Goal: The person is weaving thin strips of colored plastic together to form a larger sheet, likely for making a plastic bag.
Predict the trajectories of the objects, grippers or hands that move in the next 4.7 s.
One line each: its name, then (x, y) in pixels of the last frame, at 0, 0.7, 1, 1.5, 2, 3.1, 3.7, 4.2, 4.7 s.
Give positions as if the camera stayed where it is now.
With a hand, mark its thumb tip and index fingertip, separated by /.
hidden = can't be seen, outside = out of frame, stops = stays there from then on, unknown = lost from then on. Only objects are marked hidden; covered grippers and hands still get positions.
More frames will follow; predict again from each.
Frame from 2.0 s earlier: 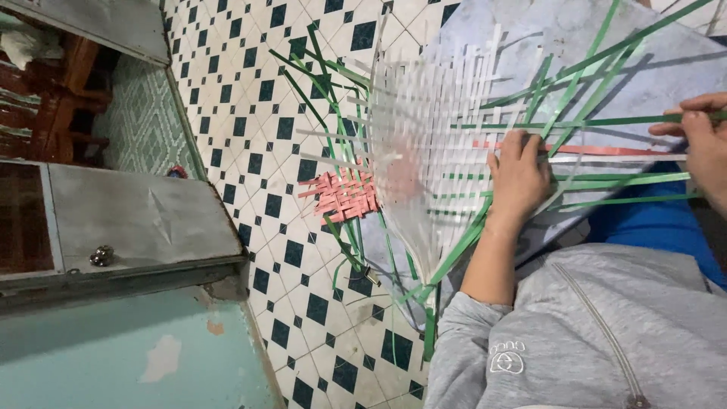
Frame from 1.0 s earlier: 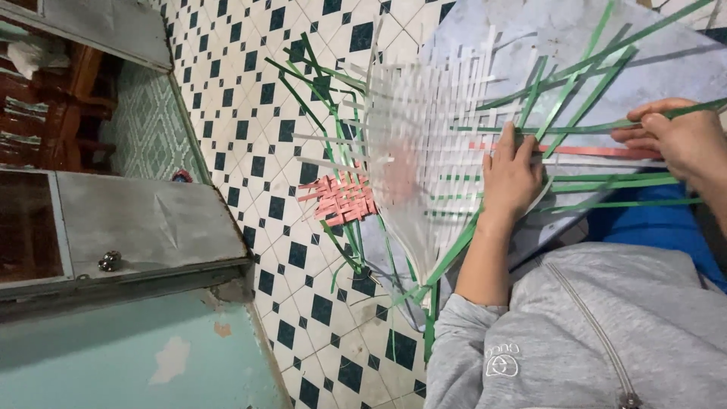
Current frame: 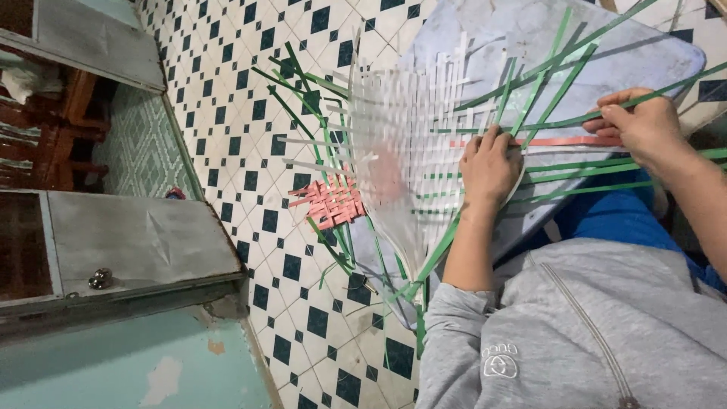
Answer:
long green plastic strip: (582, 119) (577, 114) (579, 111) (577, 107) (585, 107) (582, 113) (585, 119) (559, 125) (560, 123)
long green plastic strip: (562, 56) (562, 56) (562, 56) (562, 56) (562, 56) (562, 56) (562, 56) (562, 56) (543, 59)
translucent white plastic strip: (521, 170) (521, 188) (511, 200) (518, 162) stops
left hand: (513, 151)/(512, 141) (520, 152)/(512, 137) (514, 153)/(508, 137) (512, 148)/(505, 133) (514, 151)/(508, 135) (517, 160)/(506, 141) (521, 163)/(508, 141) (509, 143)/(512, 152) (475, 115)/(474, 99)
right hand: (602, 106)/(600, 106) (603, 99)/(600, 102) (604, 98)/(602, 98) (603, 93)/(602, 95) (610, 94)/(609, 93) (594, 103)/(594, 104) (599, 112)/(595, 113) (604, 112)/(603, 109) (595, 111)/(593, 109)

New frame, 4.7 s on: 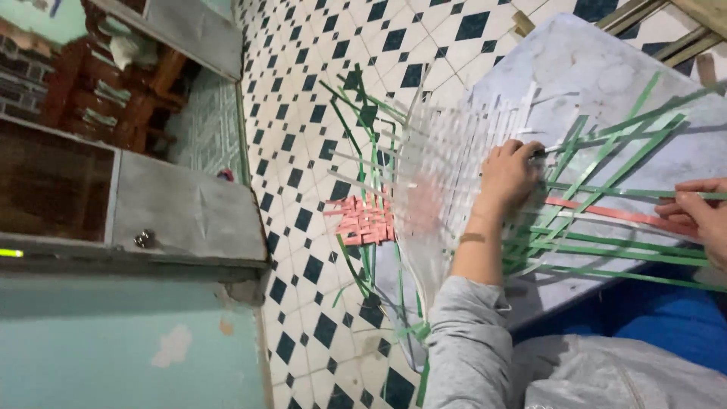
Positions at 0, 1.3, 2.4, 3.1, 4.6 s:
long green plastic strip: (636, 193) (646, 200) (648, 203) (639, 199) (645, 206)
long green plastic strip: (630, 123) (655, 175) (657, 186) (647, 179) (656, 180)
left hand: (539, 165)/(542, 149) (546, 172)/(548, 168) (544, 180)/(558, 163) (574, 201)/(573, 192) (573, 198)/(577, 190)
right hand: (681, 189)/(679, 186) (687, 201)/(687, 197) (670, 199)/(666, 207) (682, 198)/(679, 197) (570, 195)/(570, 194)

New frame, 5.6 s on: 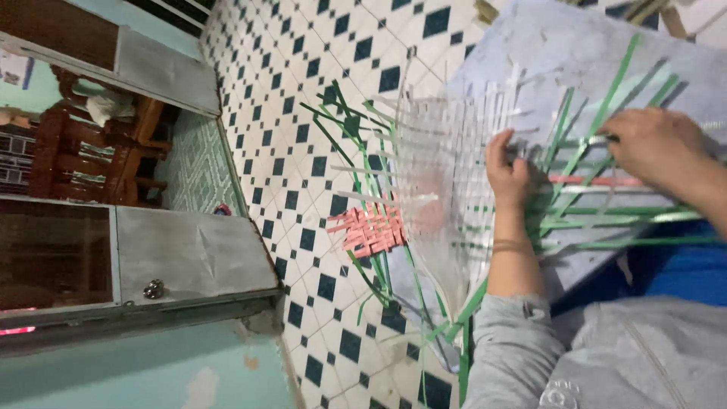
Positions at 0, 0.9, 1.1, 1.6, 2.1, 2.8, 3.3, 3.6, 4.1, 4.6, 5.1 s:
long green plastic strip: (600, 140) (588, 160) (588, 159) (594, 158) (595, 153) (597, 149) (596, 150) stops
translucent white plastic strip: (616, 199) (616, 199) (616, 199) (616, 199) (616, 199) (561, 160) (560, 169) (542, 178) (536, 184) (527, 187) (524, 184)
left hand: (514, 162)/(510, 132) (537, 173)/(541, 144) (537, 170)/(543, 145) (542, 165)/(548, 142) (507, 164)/(485, 141) (513, 173)/(515, 168) (518, 182)/(528, 179) (513, 185)/(517, 181) (517, 203)/(517, 188) (509, 201)/(514, 186) (506, 190)/(513, 179)
right hand: (611, 143)/(599, 133) (602, 160)/(595, 153) (599, 159)/(592, 153) (598, 155)/(592, 150) (603, 152)/(598, 148) (602, 151)/(599, 149) (605, 152)/(600, 148) (602, 156)/(597, 153) (601, 157)/(594, 151) (602, 154)/(595, 150) (602, 150)/(595, 146)

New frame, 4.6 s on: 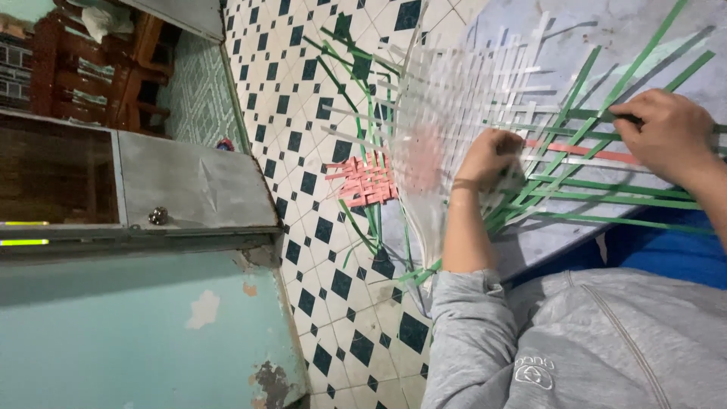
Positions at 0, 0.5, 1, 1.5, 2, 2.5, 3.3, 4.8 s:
translucent white plastic strip: (526, 144) (526, 138) (536, 142) (539, 140) (553, 119) (548, 105) (555, 105) (557, 98)
left hand: (513, 159)/(520, 143) (511, 147)/(521, 136) (527, 156)/(531, 144) (528, 150)/(530, 144) (544, 119)/(527, 117) (536, 116)/(528, 116) (541, 120)/(529, 119) (553, 123)/(562, 107)
right hand: (621, 117)/(614, 112) (622, 112)/(615, 107) (624, 110)/(617, 108) (620, 110)/(614, 106) (617, 114)/(613, 110) (602, 122)/(608, 109) (606, 120)/(602, 111) (612, 119)/(606, 110)

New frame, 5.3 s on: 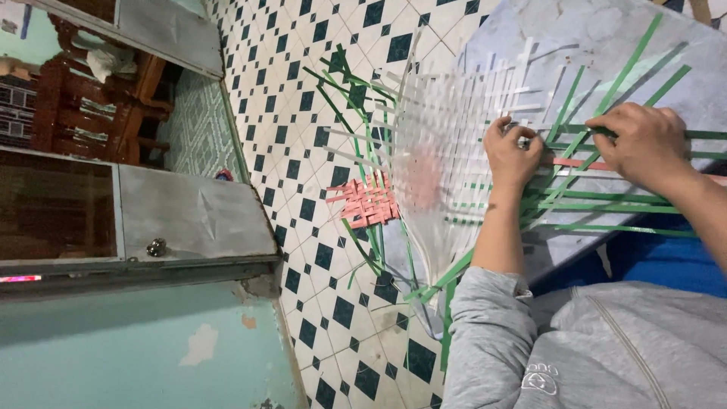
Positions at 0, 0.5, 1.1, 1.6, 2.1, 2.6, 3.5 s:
long green plastic strip: (588, 128) (589, 129) (547, 127) hidden hidden hidden hidden
translucent white plastic strip: (542, 123) (542, 121) (547, 123) (526, 129) (523, 125) (521, 128) (506, 129)
left hand: (535, 137)/(532, 136) (533, 133)/(531, 130) (509, 142)/(520, 131) (506, 145)/(515, 128) (505, 142)/(515, 125) (508, 138)/(513, 123) (495, 143)/(503, 122)
right hand: (598, 135)/(591, 128) (600, 132)/(591, 126) (562, 120)/(552, 109) (557, 123)/(553, 126) (539, 126)/(533, 122) (535, 132)/(533, 130) (548, 149)/(547, 148)

